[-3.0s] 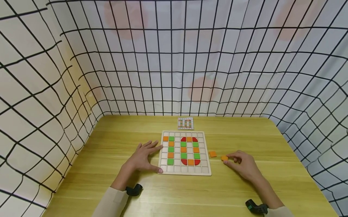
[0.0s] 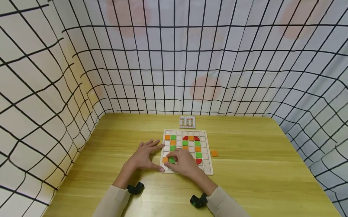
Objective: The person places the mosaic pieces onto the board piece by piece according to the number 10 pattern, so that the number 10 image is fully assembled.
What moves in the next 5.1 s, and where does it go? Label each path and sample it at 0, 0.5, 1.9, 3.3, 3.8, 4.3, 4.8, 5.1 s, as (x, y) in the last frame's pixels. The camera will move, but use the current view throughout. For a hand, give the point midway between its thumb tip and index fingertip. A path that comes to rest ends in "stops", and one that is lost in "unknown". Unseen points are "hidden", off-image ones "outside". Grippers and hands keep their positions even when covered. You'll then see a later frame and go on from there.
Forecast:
orange square mosaic tile: (215, 154) (215, 154) (214, 154) (220, 154) (212, 152) (197, 154) (186, 157) (182, 158)
right hand: (167, 160) (174, 158) (217, 152) (221, 154) (212, 153) (197, 154) (186, 158) (182, 159)

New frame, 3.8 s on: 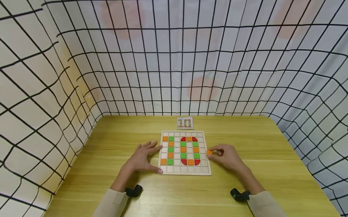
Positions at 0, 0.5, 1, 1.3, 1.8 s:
orange square mosaic tile: (209, 153) (194, 155) (183, 158) (179, 159) (177, 161)
right hand: (210, 153) (195, 155) (184, 159) (180, 160) (178, 162)

